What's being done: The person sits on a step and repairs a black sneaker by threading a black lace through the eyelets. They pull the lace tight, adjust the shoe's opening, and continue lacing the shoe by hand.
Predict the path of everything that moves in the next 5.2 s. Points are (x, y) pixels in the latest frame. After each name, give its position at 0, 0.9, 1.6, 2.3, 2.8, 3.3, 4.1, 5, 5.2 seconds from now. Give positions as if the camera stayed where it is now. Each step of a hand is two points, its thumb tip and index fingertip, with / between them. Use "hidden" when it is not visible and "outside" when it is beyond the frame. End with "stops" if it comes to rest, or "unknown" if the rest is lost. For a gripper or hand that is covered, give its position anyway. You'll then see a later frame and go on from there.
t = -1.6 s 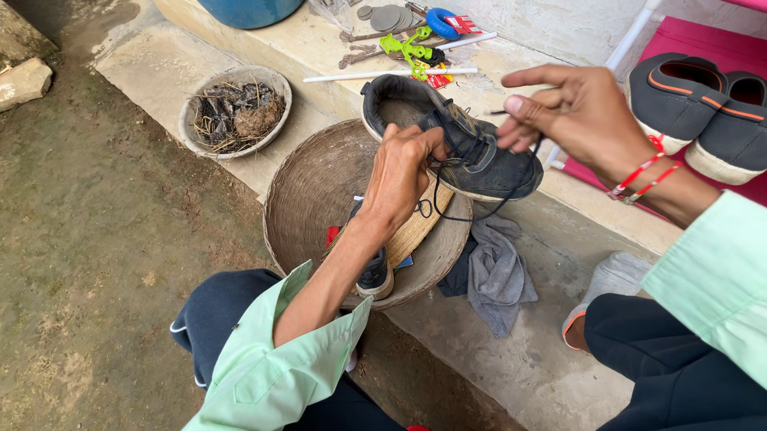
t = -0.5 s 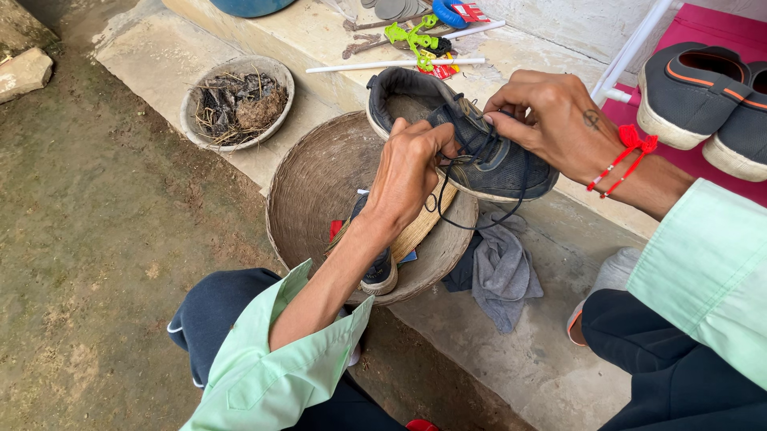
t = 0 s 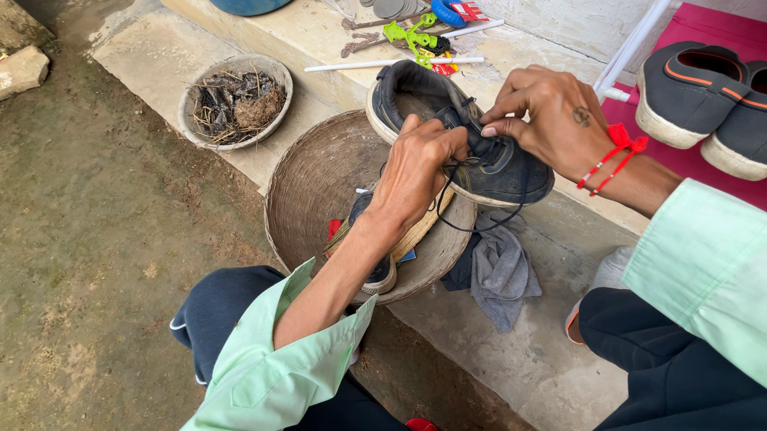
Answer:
black sneaker with worn white sole: (470, 139) (466, 154) (486, 126) (443, 116) (460, 116) (463, 121) (472, 125) (487, 179) (492, 183)
black shoelace: (515, 208) (500, 235) (499, 217) (470, 190) (448, 170) (524, 106) (520, 157) (500, 218) (498, 224)
left hand: (438, 162)/(456, 156) (454, 170)/(466, 163) (475, 160)/(470, 106) (447, 140)/(420, 91) (444, 152)/(432, 92) (448, 154)/(445, 99) (461, 155)/(461, 98) (466, 162)/(479, 111) (467, 164)/(481, 110)
right hand: (490, 132)/(489, 119) (495, 152)/(493, 144) (477, 160)/(466, 165) unknown

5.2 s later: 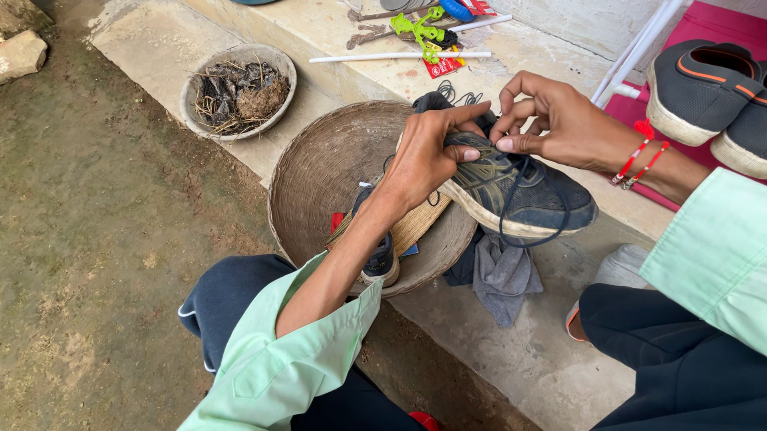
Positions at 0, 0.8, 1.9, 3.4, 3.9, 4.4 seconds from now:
black sneaker with worn white sole: (497, 174) (498, 173) (498, 180) (466, 172) (462, 171) (466, 163)
black shoelace: (503, 215) (506, 217) (501, 226) (525, 208) (532, 195) (488, 160)
left hand: (473, 154)/(488, 99) (476, 159)/(487, 104) (482, 159)/(487, 135) (466, 146)/(457, 113) (463, 143)/(454, 110) (467, 140)/(458, 100)
right hand: (498, 149)/(504, 116) (505, 149)/(522, 116) (507, 149)/(523, 119) (479, 153)/(481, 142) (475, 159)/(480, 141) (481, 160)/(498, 133)

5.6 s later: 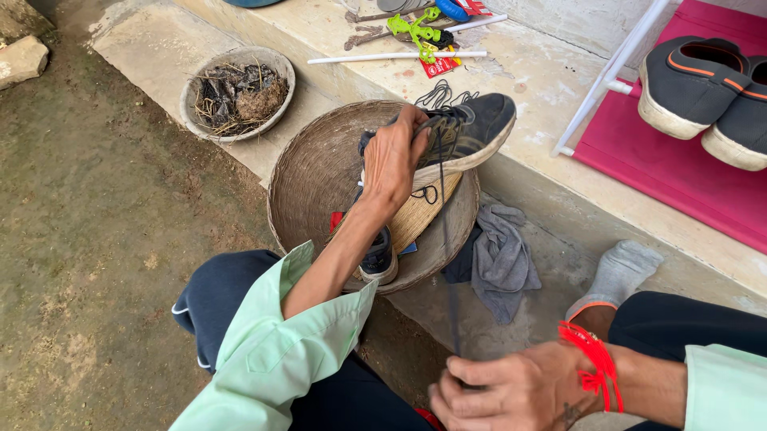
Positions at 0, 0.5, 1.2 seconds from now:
black sneaker with worn white sole: (446, 139) (479, 152) (494, 176)
black shoelace: (447, 239) (515, 202) (546, 218)
left hand: (428, 129)/(421, 123) (462, 152)/(460, 139) (469, 155)/(483, 145)
right hand: (487, 430)/(470, 397) (545, 123)/(541, 112) (532, 117)/(521, 116)

